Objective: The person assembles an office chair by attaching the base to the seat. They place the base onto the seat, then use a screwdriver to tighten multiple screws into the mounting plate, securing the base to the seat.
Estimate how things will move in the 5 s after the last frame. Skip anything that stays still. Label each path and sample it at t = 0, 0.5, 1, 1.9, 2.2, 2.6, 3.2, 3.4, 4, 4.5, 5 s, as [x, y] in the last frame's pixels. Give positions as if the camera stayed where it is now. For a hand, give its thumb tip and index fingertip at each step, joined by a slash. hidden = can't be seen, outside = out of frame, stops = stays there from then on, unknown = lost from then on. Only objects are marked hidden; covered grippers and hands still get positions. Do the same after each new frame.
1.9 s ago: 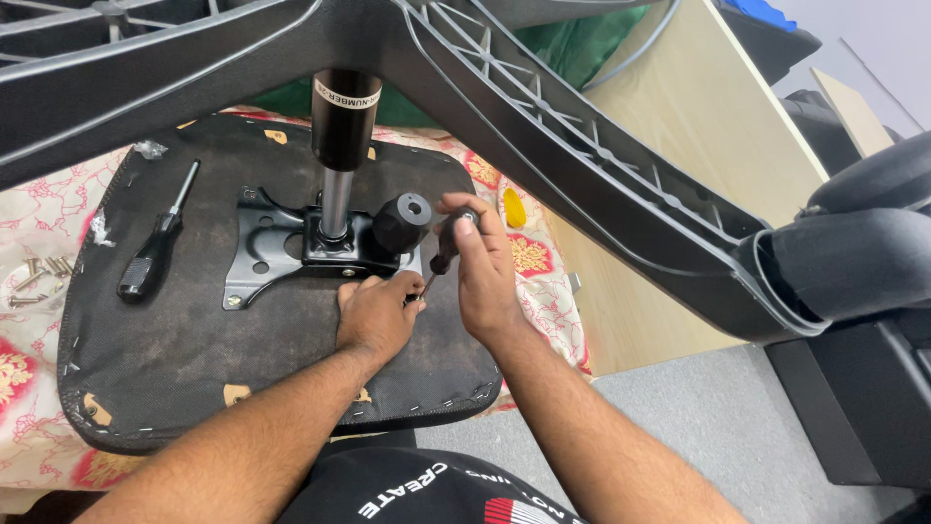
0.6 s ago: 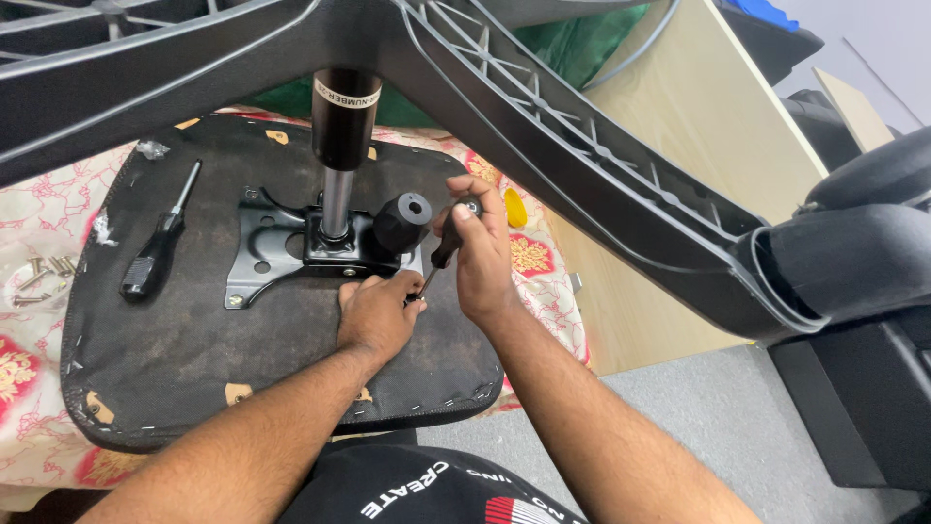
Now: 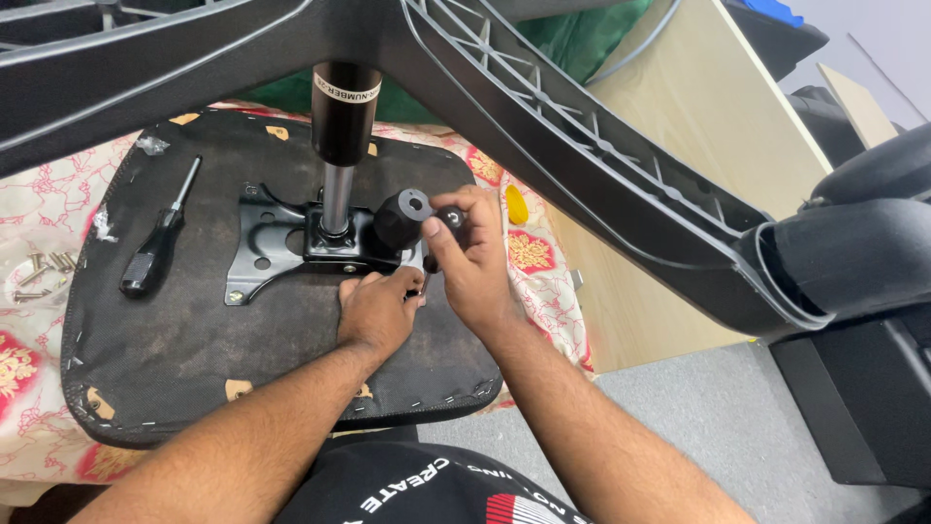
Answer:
right hand: [432, 226]/[445, 205] [438, 218]/[454, 200] [422, 220]/[451, 201] [436, 225]/[466, 206] [435, 236]/[453, 212] [448, 232]/[458, 204] [432, 224]/[457, 207] [441, 228]/[448, 201] [434, 236]/[442, 212] [438, 229]/[449, 210] [430, 229]/[454, 212]

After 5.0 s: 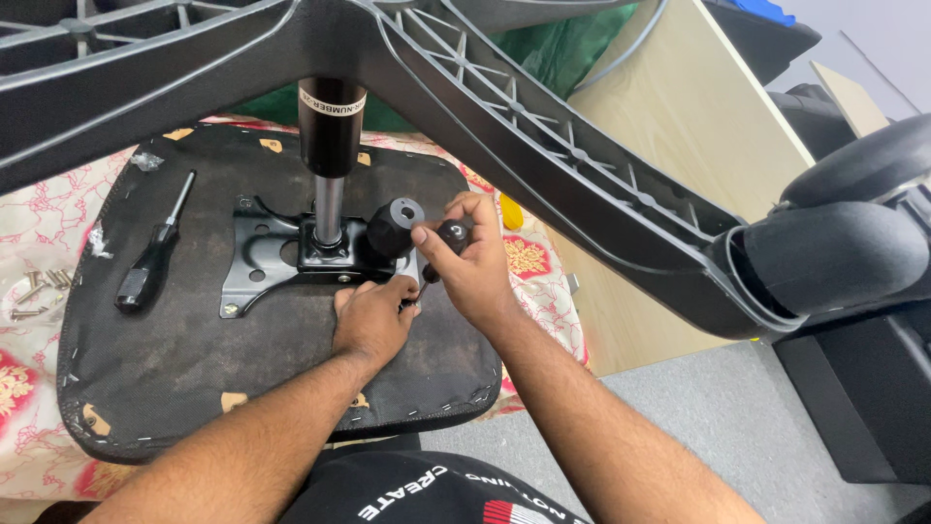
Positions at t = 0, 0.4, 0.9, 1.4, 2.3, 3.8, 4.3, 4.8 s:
black-handled screwdriver: [439, 256] [438, 257] [434, 257] [435, 259] [444, 265] [339, 306] [206, 334] [212, 314]
left hand: [419, 311]/[416, 298] [419, 312]/[416, 298] [418, 311]/[416, 297] [419, 312]/[415, 299] [418, 313]/[416, 299] [300, 344]/[310, 327] outside [27, 314]/[43, 299]
right hand: [421, 233]/[445, 216] [431, 235]/[447, 215] [422, 237]/[439, 215] [432, 236]/[424, 206] [442, 264]/[452, 223] [344, 289]/[355, 268] [208, 326]/[214, 302] [217, 301]/[222, 279]

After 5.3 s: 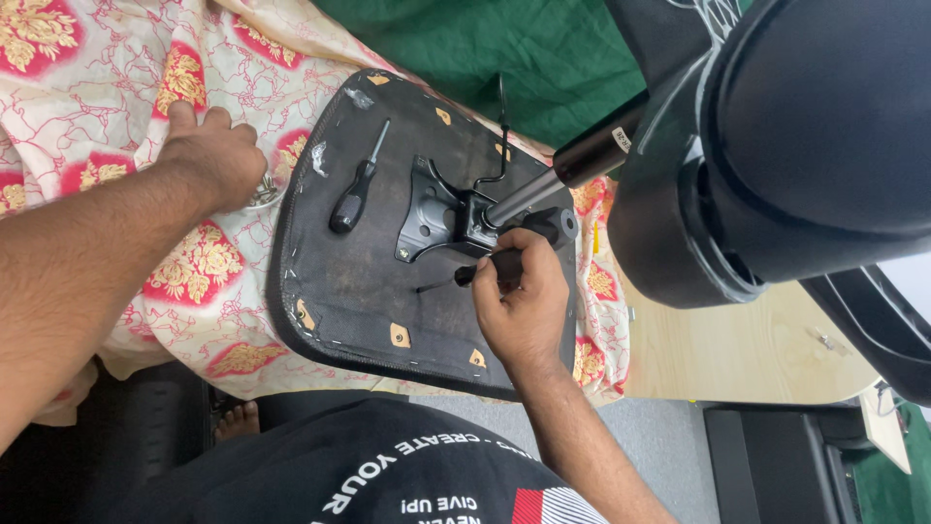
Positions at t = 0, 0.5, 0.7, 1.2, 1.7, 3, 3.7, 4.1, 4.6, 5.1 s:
black-handled screwdriver: [477, 272] [473, 273] [474, 273] [476, 272] [483, 272] [519, 291] [530, 301] [533, 284] [552, 219] [521, 141]
black five-legged chair base: [713, 73] [713, 73] [713, 73] [713, 73] [713, 73] [713, 73] [713, 73] [713, 73] [713, 73] [801, 145]
left hand: [233, 188]/[240, 175] [244, 187]/[248, 178] [233, 190]/[240, 179] [245, 197]/[244, 183] [244, 174]/[256, 167] [432, 149]/[435, 143] [418, 145]/[422, 145] [429, 151]/[424, 147] [433, 158]/[434, 153] [434, 170]/[434, 167]
right hand: [485, 259]/[501, 243] [484, 259]/[501, 244] [485, 259]/[504, 243] [489, 259]/[509, 244] [496, 260]/[517, 245] [516, 296]/[535, 273] [527, 310]/[544, 288] [532, 290]/[551, 269] [532, 208]/[553, 192] [518, 156]/[626, 50]

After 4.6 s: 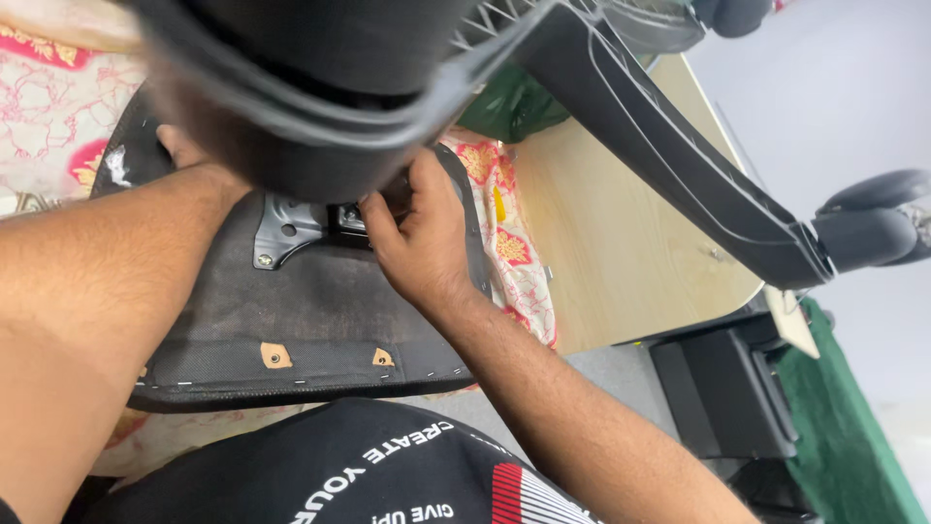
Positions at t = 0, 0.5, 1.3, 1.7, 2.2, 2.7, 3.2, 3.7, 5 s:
black-handled screwdriver: [393, 196] [277, 119] [307, 121] [306, 116] [309, 105] [310, 101] [318, 122] [321, 127] [330, 104]
black five-legged chair base: [545, 22] [606, 44] [568, 10] stops
silver screw: hidden hidden [279, 166] [271, 163] [274, 163] [282, 162] [291, 163] stops
left hand: [275, 159]/[277, 154] [282, 172]/[282, 169] [271, 164]/[279, 164] [273, 165]/[278, 169] [278, 166]/[280, 165] [287, 166]/[289, 163] [296, 172]/[293, 161] stops
right hand: [366, 190]/[384, 166] [291, 139]/outside [311, 101]/[333, 70] [301, 84]/[330, 59] [322, 63]/[327, 38] [301, 54]/[322, 57] [322, 82]/[322, 62] [302, 85]/[325, 64] [331, 72]/[333, 55]

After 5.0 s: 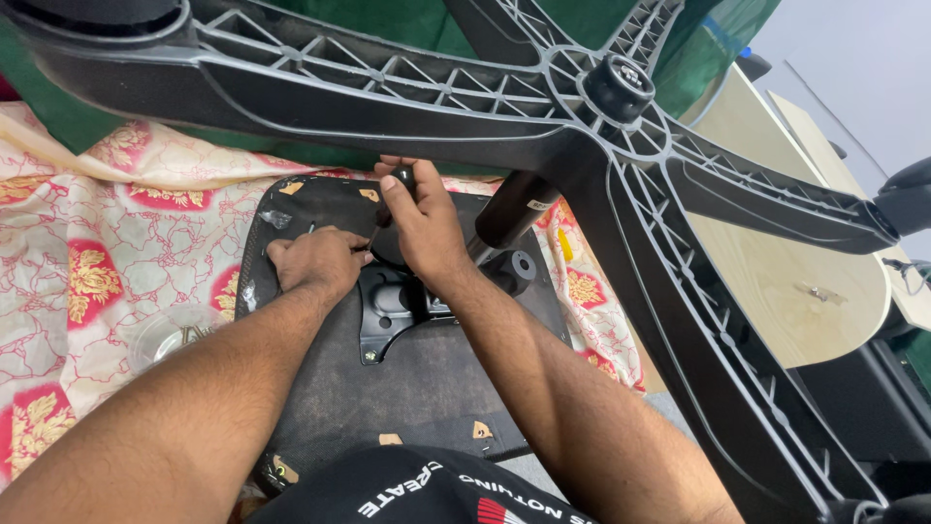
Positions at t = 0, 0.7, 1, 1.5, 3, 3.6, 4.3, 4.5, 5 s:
right hand: [386, 182]/[386, 163] [381, 185]/[391, 175] [383, 175]/[387, 167] [385, 164]/[383, 165] [393, 167]/[393, 166] [401, 168]/[393, 170] [391, 172]/[378, 166] stops

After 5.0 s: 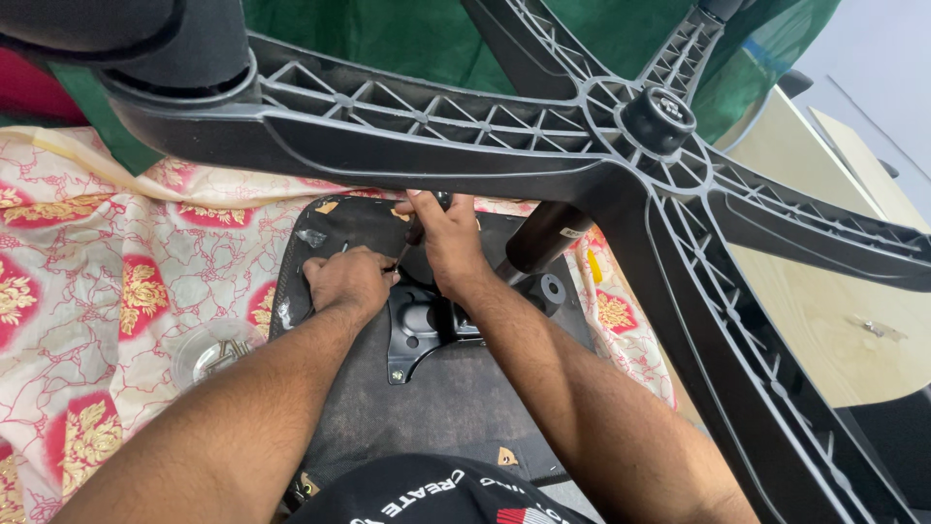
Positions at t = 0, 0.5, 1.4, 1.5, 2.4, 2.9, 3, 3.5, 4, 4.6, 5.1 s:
black-handled screwdriver: [416, 229] [417, 230] [407, 228] [413, 230] [416, 234] [413, 234] [410, 240] [413, 242] [415, 243] [417, 247] [422, 241]
right hand: [416, 191]/[417, 186] [417, 192]/[413, 192] [411, 192]/[400, 191] [412, 187]/[399, 190] [405, 198]/[430, 185] [401, 192]/[421, 185] [407, 203]/[418, 190] [411, 204]/[430, 190] [412, 212]/[438, 210] [416, 218]/[438, 204] [428, 214]/[443, 206]

